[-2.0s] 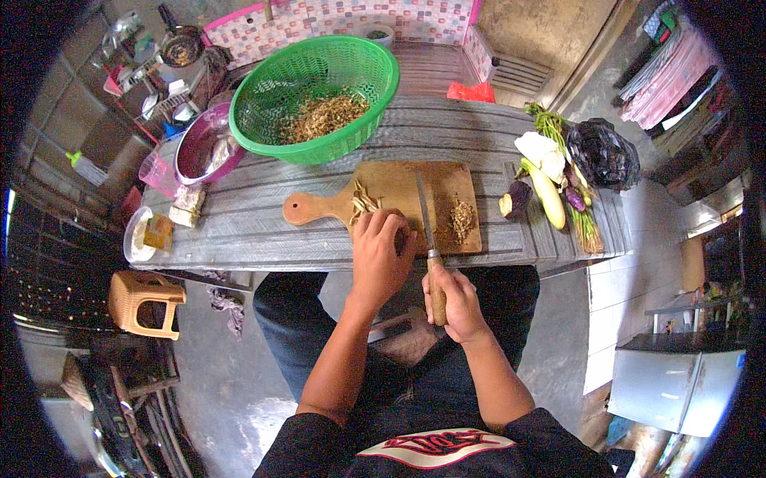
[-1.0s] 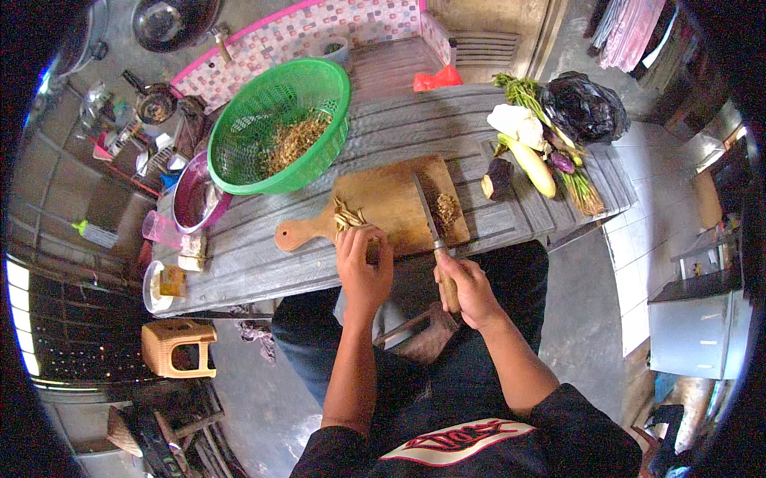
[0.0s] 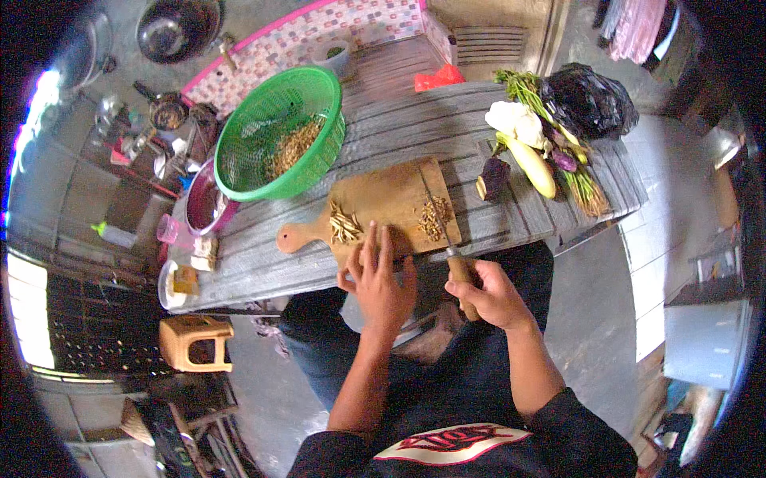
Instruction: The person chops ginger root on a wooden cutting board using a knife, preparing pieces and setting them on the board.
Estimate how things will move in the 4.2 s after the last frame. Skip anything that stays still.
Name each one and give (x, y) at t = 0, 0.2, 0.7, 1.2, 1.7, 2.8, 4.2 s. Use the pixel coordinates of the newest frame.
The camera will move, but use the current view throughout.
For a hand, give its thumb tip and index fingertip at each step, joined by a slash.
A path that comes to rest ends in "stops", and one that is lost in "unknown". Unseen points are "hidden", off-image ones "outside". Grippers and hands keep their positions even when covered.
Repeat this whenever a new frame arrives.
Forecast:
wooden-handled knife: (449, 243) (463, 232) (458, 235) (458, 240) (486, 248) (455, 238) (440, 260)
left hand: (408, 263)/(386, 228) (410, 268)/(385, 236) (439, 265)/(449, 229) (421, 246)/(428, 213) (383, 236)/(386, 218) (358, 229)/(356, 224) (379, 239)/(379, 230)
right hand: (449, 282)/(453, 285) (483, 273)/(487, 259) (495, 263)/(493, 235) (505, 267)/(500, 239) (510, 261)/(511, 243) (482, 263)/(483, 259) (474, 287)/(475, 282)

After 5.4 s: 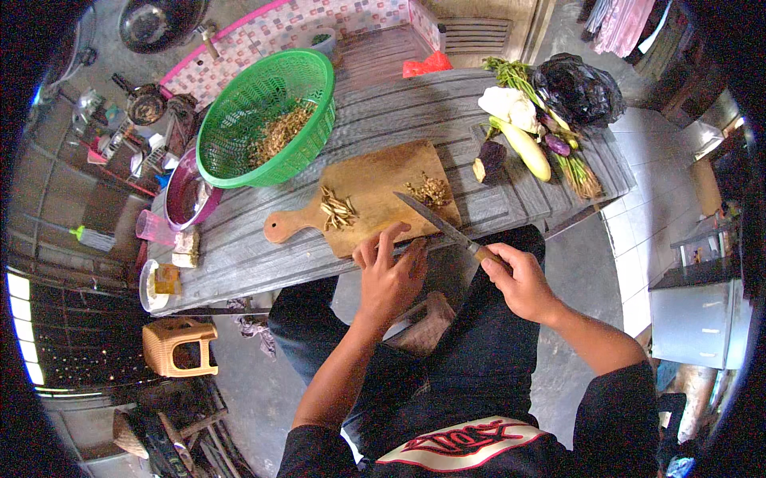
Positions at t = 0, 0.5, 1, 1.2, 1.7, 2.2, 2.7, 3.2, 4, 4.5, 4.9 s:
wooden-handled knife: (455, 234) (473, 224) (480, 204) (456, 197) (418, 178) (418, 180) (434, 177) (432, 157) (387, 175) (389, 170) (402, 161)
small bunch of ginger strips: (337, 210) (337, 210) (337, 210) (337, 210) (337, 210) (337, 210) (334, 209) (353, 212) (382, 218) (383, 214) (391, 212)
left hand: (419, 261)/(422, 245) (440, 253)/(435, 235) (422, 211)/(417, 200) (371, 213)/(368, 198) (326, 219)/(329, 201) (330, 217)/(325, 209) (323, 213)/(317, 199) (360, 214)/(362, 204) (375, 225)/(372, 213) (373, 219)/(368, 209) (378, 223)/(378, 210)
right hand: (482, 261)/(482, 257) (497, 259)/(494, 256) (503, 236)/(497, 237) (480, 232)/(478, 225) (456, 204)/(452, 178) (453, 205)/(449, 180) (455, 199)/(453, 177) (425, 211)/(429, 193) (396, 224)/(409, 220) (398, 222)/(414, 221) (402, 217)/(410, 218)

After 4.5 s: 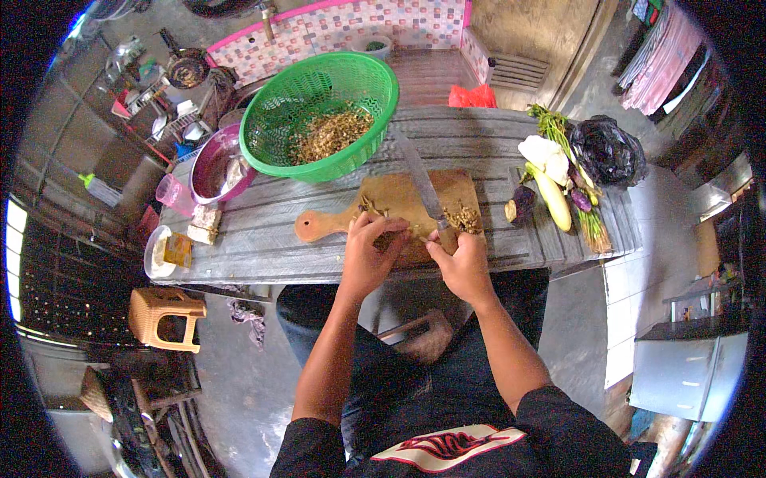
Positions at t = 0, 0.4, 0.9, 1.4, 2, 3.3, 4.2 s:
wooden-handled knife: (427, 194) (442, 188) (423, 200) (415, 210) (428, 197) (420, 204) (415, 208)
left hand: (405, 237)/(403, 226) (408, 241)/(411, 229) (417, 253)/(415, 240) (415, 254)/(413, 244) (397, 243)/(394, 236) (416, 253)/(413, 243) (418, 253)/(415, 244)
right hand: (427, 244)/(440, 246) (433, 240)/(438, 242) (426, 250)/(430, 245) (424, 254)/(429, 249) (429, 247)/(431, 247) (426, 250)/(428, 250) (422, 253)/(423, 247)

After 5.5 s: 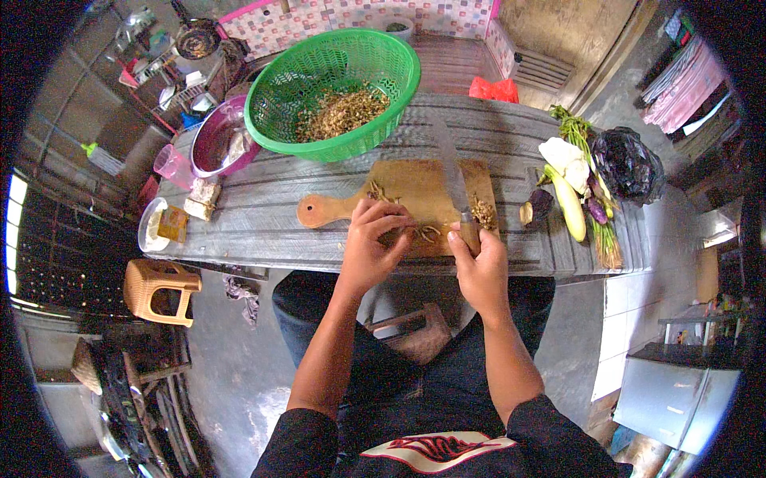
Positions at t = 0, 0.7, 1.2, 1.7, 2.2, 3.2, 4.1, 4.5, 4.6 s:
wooden-handled knife: (457, 189) (469, 236) (468, 251) (464, 254) (460, 255) (461, 254) (454, 249) (448, 248) (447, 251)
small bunch of ginger strips: (425, 232) (432, 232) (439, 231) (446, 230) (435, 229) (445, 225) (439, 227) (435, 226) hidden
left hand: (409, 235)/(408, 224) (426, 242)/(433, 218) (440, 251)/(444, 228) (436, 249)/(434, 227) (427, 258)/(432, 224) (434, 255)/(436, 225) (432, 255)/(433, 226) stops
right hand: (450, 234)/(453, 234) (474, 277)/(481, 261) (471, 291)/(485, 266) (463, 288)/(480, 290) (460, 275)/(467, 282) (459, 275)/(456, 291) (451, 267)/(446, 288) (447, 264)/(442, 288) (442, 268)/(438, 292)

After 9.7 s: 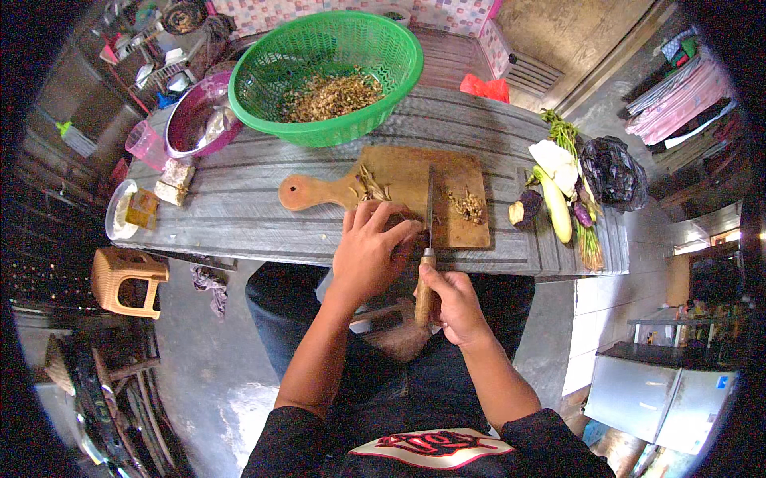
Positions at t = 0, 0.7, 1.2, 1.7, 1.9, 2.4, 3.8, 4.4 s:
left hand: (409, 243)/(415, 228) (408, 236)/(410, 224) (409, 237)/(412, 227) (407, 239)/(409, 224) (407, 237)/(410, 223) (405, 236)/(407, 223) (401, 232)/(398, 217) (397, 235)/(400, 221)

